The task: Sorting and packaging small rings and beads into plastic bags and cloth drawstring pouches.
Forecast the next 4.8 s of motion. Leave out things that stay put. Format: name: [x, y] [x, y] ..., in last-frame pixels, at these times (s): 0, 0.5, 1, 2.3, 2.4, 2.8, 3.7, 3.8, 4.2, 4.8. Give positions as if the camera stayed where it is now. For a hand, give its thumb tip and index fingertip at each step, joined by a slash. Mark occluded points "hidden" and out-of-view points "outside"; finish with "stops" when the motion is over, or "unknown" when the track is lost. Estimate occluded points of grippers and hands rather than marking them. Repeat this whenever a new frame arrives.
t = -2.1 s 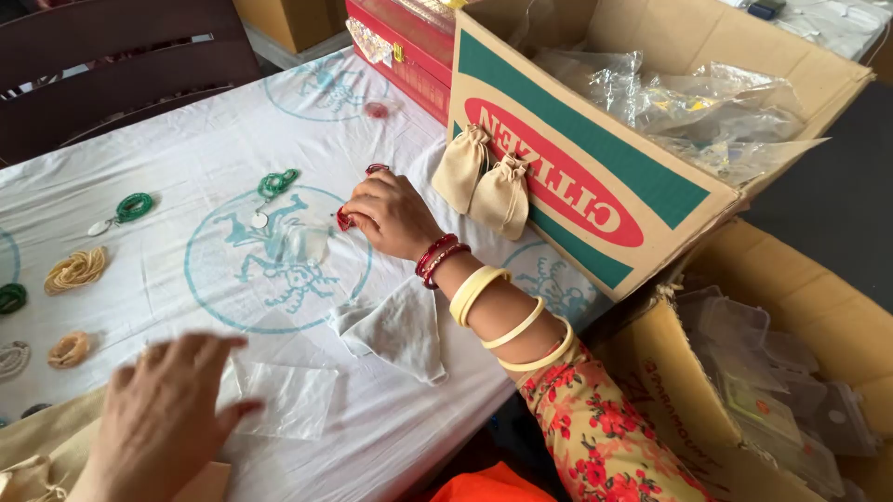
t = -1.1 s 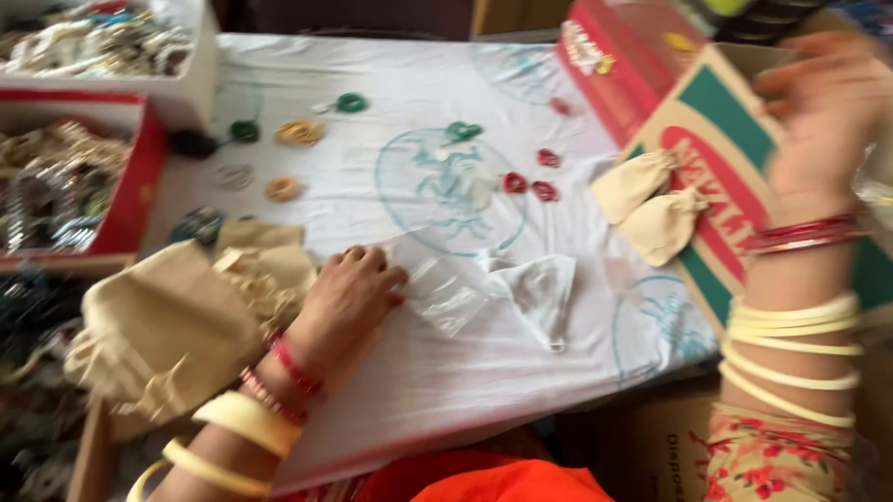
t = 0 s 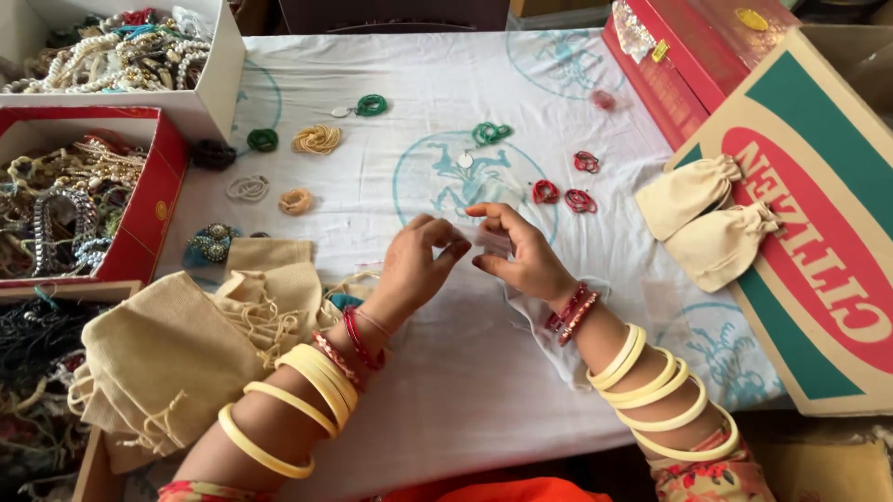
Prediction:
clear plastic zip bag: [472, 244] [428, 218] [418, 235] [413, 252] [412, 251] [408, 255] [381, 275] [388, 276] [394, 281] [388, 276]
dark red bead coil: [580, 201] [580, 201] [580, 201] [577, 197] [576, 196] [544, 194] [447, 276] [452, 264] hidden hidden
left hand: [465, 245]/[455, 237] [459, 242]/[450, 242] [456, 259]/[446, 251] [470, 276]/[466, 240] [469, 275]/[465, 239] [466, 274]/[463, 238] [461, 289]/[450, 225] [466, 288]/[453, 227] [464, 297]/[480, 254] [469, 280]/[474, 251]
right hand: [474, 259]/[470, 216] [472, 249]/[466, 221] [468, 256]/[467, 246] [576, 200]/[583, 181] [574, 202]/[580, 184] [557, 197]/[551, 189] [458, 289]/[443, 276] [459, 278]/[452, 262] [459, 282]/[450, 271] [460, 276]/[448, 264]

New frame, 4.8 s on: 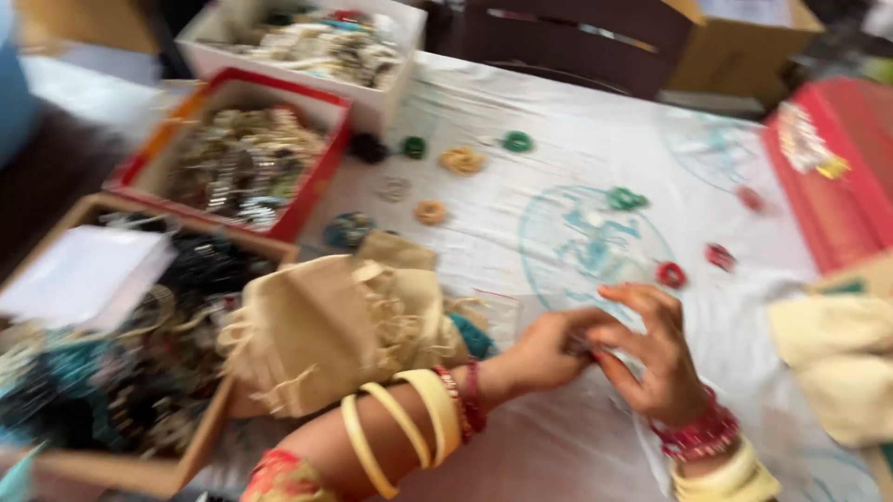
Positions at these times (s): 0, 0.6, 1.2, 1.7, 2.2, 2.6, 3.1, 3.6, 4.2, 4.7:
clear plastic zip bag: [586, 342] [609, 334] [618, 339] [619, 339] [623, 326] [624, 337] [626, 333] [623, 311] [643, 311] [614, 306]
left hand: [602, 354]/[616, 327] [622, 346]/[602, 313] [617, 321]/[604, 320] [621, 324]/[611, 317] [610, 312]/[601, 312] [622, 325]/[614, 319] [623, 329]/[614, 321] [461, 220]/[419, 179] [623, 331]/[615, 259] [585, 324]/[595, 321]
right hand: [604, 350]/[600, 335] [635, 337]/[635, 323] [636, 331]/[637, 322] [630, 326]/[634, 323] [649, 319]/[655, 316] [638, 325]/[642, 324] [628, 329]/[636, 326] [654, 311]/[658, 309] [689, 297]/[686, 294] [635, 315]/[629, 295]

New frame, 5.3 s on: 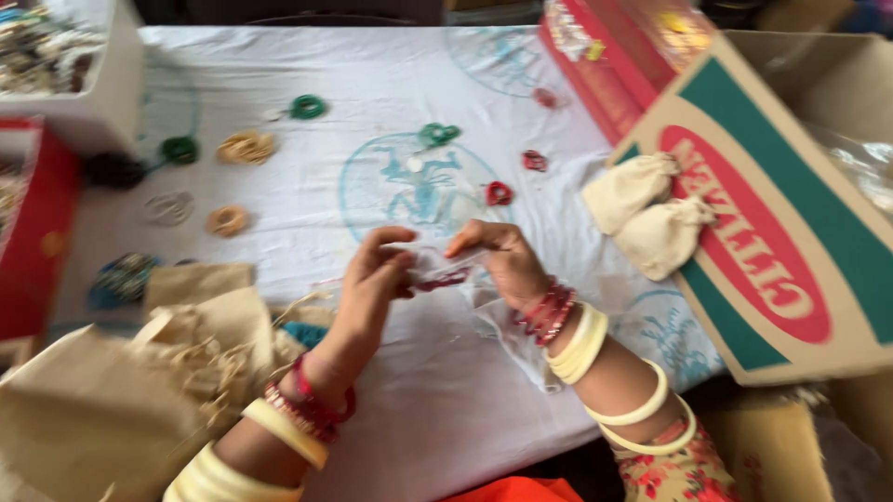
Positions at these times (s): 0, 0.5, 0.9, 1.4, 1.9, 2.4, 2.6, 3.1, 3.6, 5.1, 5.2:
clear plastic zip bag: [440, 265] [432, 255] [465, 216] [477, 211] [461, 227] [459, 231] [460, 234] [503, 194] [487, 207] [472, 264] [470, 265]
dark red bead coil: [442, 279] [431, 266] [458, 226] [470, 221] [454, 240] [452, 243] [455, 247] [495, 204] [481, 216] [471, 262] [469, 263]
beige drawstring pouch: [230, 321] [230, 321] [230, 321] [230, 321] [233, 354] [236, 386] [235, 364] [235, 351] [423, 273] [346, 290] [342, 291]
left hand: [399, 261]/[409, 240] [407, 257]/[393, 234] [397, 255]/[377, 225] [435, 325]/[429, 304] [328, 273]/[296, 228] [263, 348]/[250, 289] [246, 360]/[232, 287] [212, 303]/[222, 306] [367, 236]/[351, 224] [425, 307]/[406, 294] [423, 305]/[403, 296]
right hand: [470, 259]/[450, 253] [466, 249]/[434, 221] [472, 223]/[466, 216] [487, 211]/[481, 205] [467, 225]/[461, 218] [462, 230]/[456, 222] [465, 231]/[459, 223] [519, 193]/[526, 181] [498, 205]/[500, 196] [490, 250]/[485, 253] [490, 250]/[486, 254]

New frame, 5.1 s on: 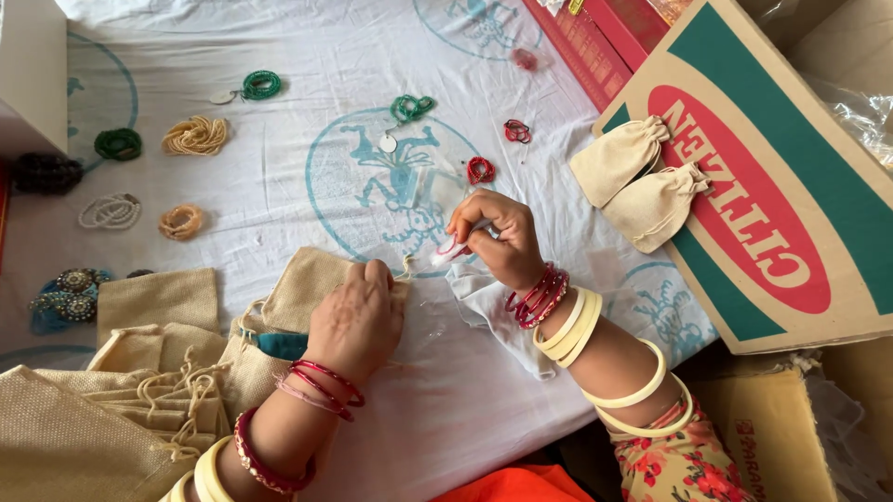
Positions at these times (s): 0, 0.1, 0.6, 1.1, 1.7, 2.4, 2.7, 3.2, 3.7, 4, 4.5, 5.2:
clear plastic zip bag: [452, 250] [450, 251] [438, 268] [432, 260] [423, 249] hidden hidden hidden hidden hidden hidden hidden
dark red bead coil: [451, 248] [449, 249] [439, 267] hidden hidden hidden hidden hidden hidden hidden hidden hidden
beige drawstring pouch: [318, 286] [314, 288] [319, 284] [330, 263] [316, 265] [354, 234] [420, 334] [387, 262] [402, 257] [401, 251] [401, 265] [400, 249]
left hand: [405, 297]/[385, 284] [403, 295]/[382, 286] [402, 291]/[384, 288] [398, 269]/[395, 255] [391, 261]/[374, 243] [389, 257]/[366, 243] [386, 253]/[372, 221] [367, 239]/[381, 231] [399, 257]/[375, 223] [382, 249]/[365, 226] [387, 263]/[374, 254] [368, 244]/[362, 216]
right hand: [471, 234]/[466, 238] [471, 233]/[466, 239] [461, 249]/[450, 253] [435, 271]/[414, 274] [420, 257]/[414, 234] [400, 290]/[400, 261] [464, 293]/[455, 281] [435, 268]/[424, 219] [433, 235]/[430, 220] [428, 240]/[422, 213] [418, 271]/[417, 242] [439, 233]/[433, 194]

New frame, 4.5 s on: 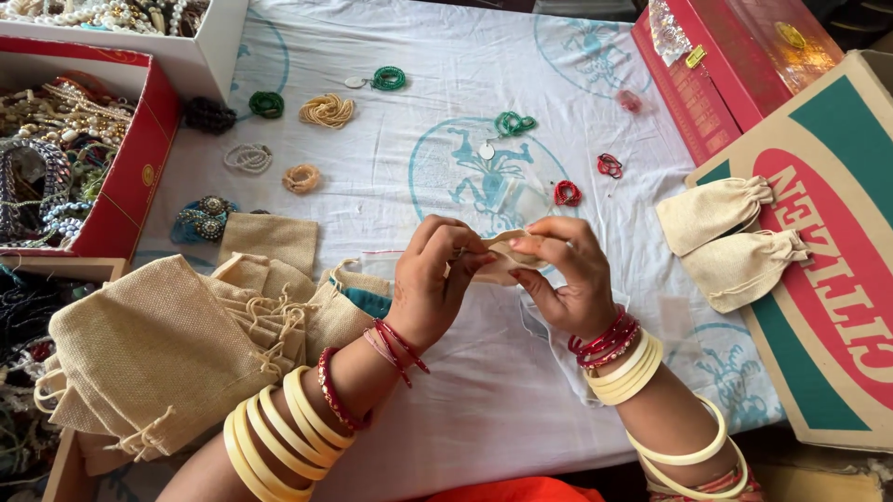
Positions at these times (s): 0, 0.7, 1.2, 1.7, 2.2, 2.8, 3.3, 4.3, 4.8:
beige drawstring pouch: [502, 257] [500, 244] [503, 232] [504, 257] [539, 229] [690, 214] stops
beige drawstring pouch: [335, 315] [335, 315] [335, 315] [335, 315] [335, 315] [335, 315] [335, 315] [460, 312] [499, 255]
left hand: [484, 254]/[477, 243] [469, 235]/[473, 209] [424, 222]/[439, 210] [490, 270]/[494, 225] [497, 265]/[477, 211] [486, 261]/[469, 211] [473, 242]/[454, 193] [438, 279]/[431, 234] [494, 251]/[475, 220]
right hand: [508, 269]/[517, 242] [531, 243]/[535, 206] [589, 197]/[595, 192] [569, 236]/[566, 224] [565, 232]/[577, 200] [716, 194]/[738, 180] [582, 209]/[580, 182] [553, 224]/[544, 217] [497, 287]/[492, 248]

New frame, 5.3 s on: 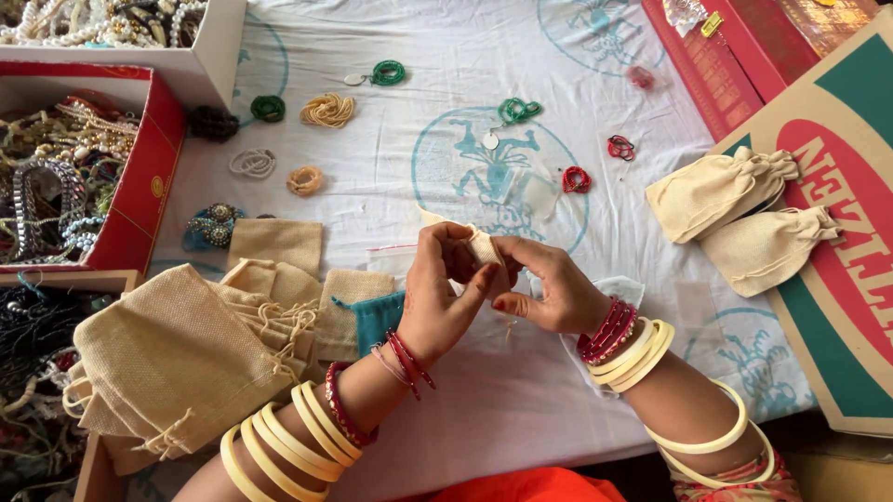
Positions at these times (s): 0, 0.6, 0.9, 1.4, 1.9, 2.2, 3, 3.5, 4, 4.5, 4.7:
beige drawstring pouch: [472, 245] [481, 236] [615, 207] [592, 247] stops
small clear plastic bag: [534, 192] [534, 192] [534, 192] [534, 192] [485, 231] [474, 248] [488, 263] [478, 279] stops
bright red bead coil: [575, 180] [575, 180] [575, 180] [575, 180] [575, 180] [575, 180] [575, 180] [575, 180] [575, 180] [565, 177] [561, 195]
left hand: [492, 268]/[463, 231] [485, 264]/[470, 236] [471, 250]/[457, 228] [464, 249]/[450, 232] [481, 262]/[458, 235] [468, 250]/[462, 250] [485, 269]/[471, 267] [474, 280]/[455, 270] [493, 297]/[487, 270] stops
right hand: [491, 306]/[480, 246] [492, 280]/[490, 234] [640, 194]/[629, 189] [521, 223]/[525, 204] [494, 237]/[494, 232] [477, 267]/[481, 246] [496, 252]/[501, 245] [478, 284]/[480, 266] [498, 295]/[477, 292] [575, 196]/[562, 158] [566, 201]/[551, 185]

